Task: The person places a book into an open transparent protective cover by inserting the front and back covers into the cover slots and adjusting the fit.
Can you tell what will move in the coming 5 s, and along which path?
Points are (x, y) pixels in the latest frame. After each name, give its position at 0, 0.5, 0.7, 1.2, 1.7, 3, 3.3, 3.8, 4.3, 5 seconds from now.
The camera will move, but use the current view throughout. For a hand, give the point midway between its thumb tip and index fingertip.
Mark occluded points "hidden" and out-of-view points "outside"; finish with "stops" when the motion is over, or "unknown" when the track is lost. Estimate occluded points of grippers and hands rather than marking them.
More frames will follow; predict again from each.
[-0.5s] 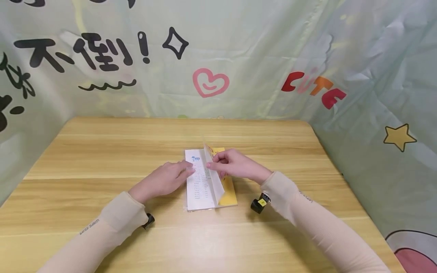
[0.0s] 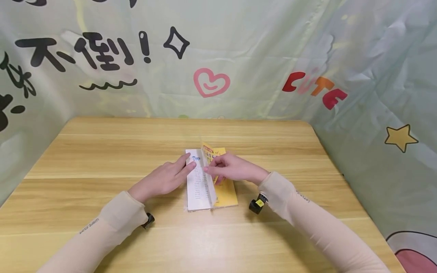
left hand: (195, 159) (194, 165) (194, 167) (194, 175) (195, 177) (196, 175) (195, 175) (211, 166) (221, 151) (217, 150)
right hand: (210, 174) (210, 183) (210, 183) (224, 183) (239, 195) (235, 204) (235, 204) (233, 205) (235, 204) (232, 207)

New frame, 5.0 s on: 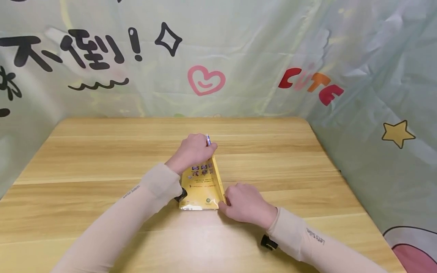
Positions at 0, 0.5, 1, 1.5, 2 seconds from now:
yellow book in transparent cover: (203, 175) (201, 174) (196, 169) (204, 160) (224, 158)
left hand: (213, 150) (210, 144) (205, 137) (207, 128) (208, 124)
right hand: (230, 208) (223, 210) (232, 192) (251, 161) (264, 147)

